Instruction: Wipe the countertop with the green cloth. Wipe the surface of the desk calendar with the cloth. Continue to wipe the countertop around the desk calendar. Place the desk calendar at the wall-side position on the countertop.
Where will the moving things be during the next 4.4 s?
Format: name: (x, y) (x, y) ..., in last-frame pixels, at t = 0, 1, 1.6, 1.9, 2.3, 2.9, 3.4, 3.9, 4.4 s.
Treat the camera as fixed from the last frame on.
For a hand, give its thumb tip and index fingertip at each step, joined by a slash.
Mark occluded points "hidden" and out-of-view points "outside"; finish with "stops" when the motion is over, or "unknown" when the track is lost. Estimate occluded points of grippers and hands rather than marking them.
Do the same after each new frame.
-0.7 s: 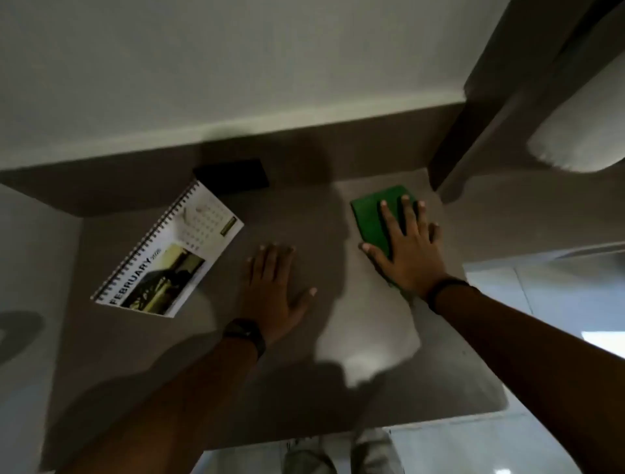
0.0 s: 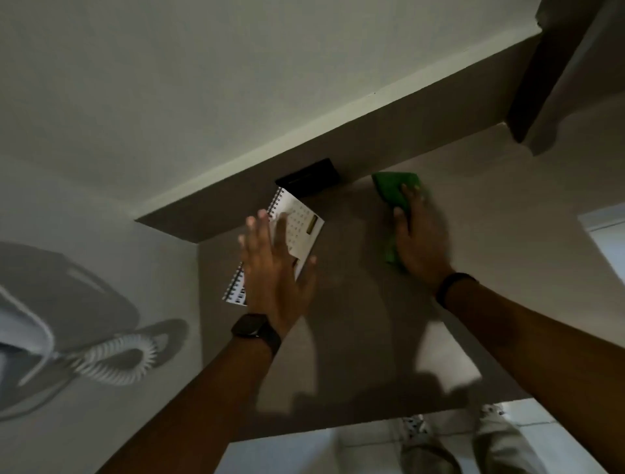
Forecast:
green cloth: (398, 210) (300, 236) (292, 234) (313, 223) (327, 250) (484, 181) (480, 182) (476, 196) (476, 196)
spiral-bound desk calendar: (278, 246) (278, 253) (277, 252) (277, 251) (278, 251) (270, 257) (270, 257) (273, 254) (265, 236)
left hand: (311, 255)/(277, 214) (275, 272)/(254, 217) (274, 273)/(251, 219) (275, 273)/(252, 218) (284, 252)/(244, 210) (427, 228)/(392, 195) (423, 227)/(386, 197) (278, 310)/(255, 312) (214, 276)/(222, 261)
right hand: (397, 211)/(404, 186) (290, 257)/(293, 216) (277, 259)/(285, 215) (294, 235)/(311, 199) (326, 249)/(336, 213) (453, 206)/(465, 171) (442, 208)/(463, 167) (321, 228)/(304, 206) (319, 263)/(309, 215)

